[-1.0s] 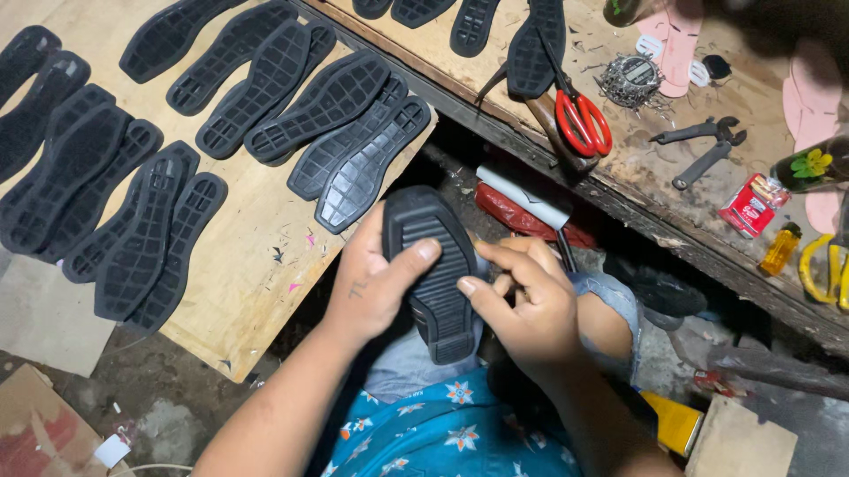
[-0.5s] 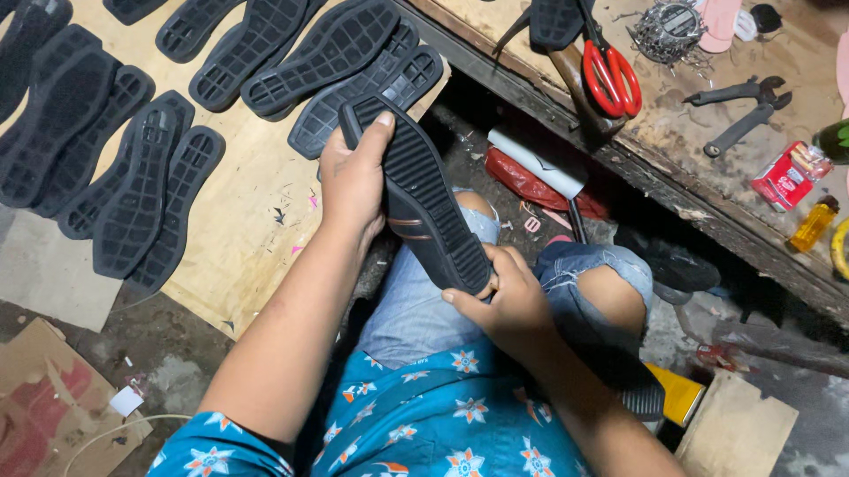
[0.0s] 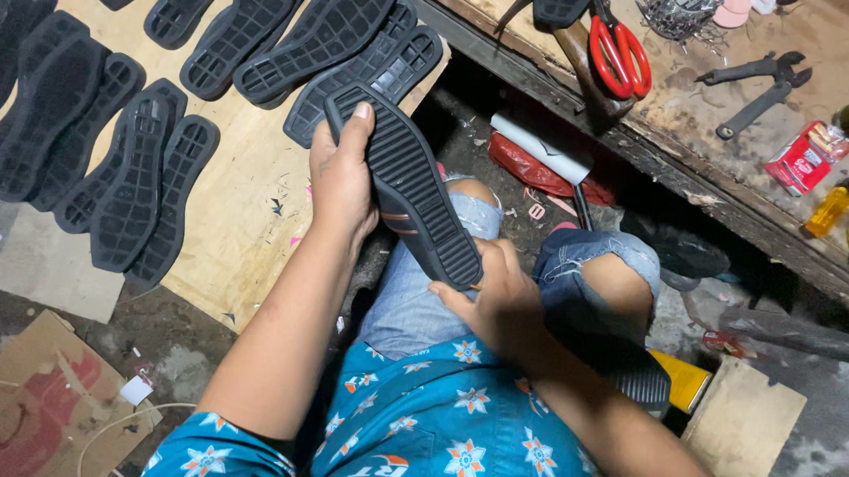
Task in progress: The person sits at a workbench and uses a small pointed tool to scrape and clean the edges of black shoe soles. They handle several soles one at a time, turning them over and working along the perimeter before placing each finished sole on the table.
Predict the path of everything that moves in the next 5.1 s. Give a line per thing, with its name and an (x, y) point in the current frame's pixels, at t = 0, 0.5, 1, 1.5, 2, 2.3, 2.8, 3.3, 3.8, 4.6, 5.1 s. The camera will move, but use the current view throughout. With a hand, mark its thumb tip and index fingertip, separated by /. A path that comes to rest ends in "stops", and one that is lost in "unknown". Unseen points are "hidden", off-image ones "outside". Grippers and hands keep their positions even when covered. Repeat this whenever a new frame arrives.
black sandal with ribbed sole: (407, 186) (374, 201) (398, 187) (410, 186) (405, 187) (407, 185) (410, 182) (427, 179) (420, 177) (435, 174) (460, 190)
left hand: (360, 110)/(369, 113) (310, 134)/(337, 131) (346, 105)/(355, 113) (364, 102)/(374, 112) (365, 106)/(373, 113) (380, 113)/(383, 117) (385, 115)/(380, 114) (449, 225)/(410, 152) (437, 226)/(416, 160) (460, 207)/(423, 156) (482, 195)/(443, 173)
right hand: (434, 295)/(466, 246) (432, 317)/(444, 261) (462, 286)/(459, 238) (461, 292)/(464, 251) (464, 290)/(458, 242) (464, 290)/(462, 241) (461, 290)/(464, 234) (450, 308)/(465, 231) (436, 308)/(460, 234) (453, 302)/(476, 237) (502, 283)/(502, 239)

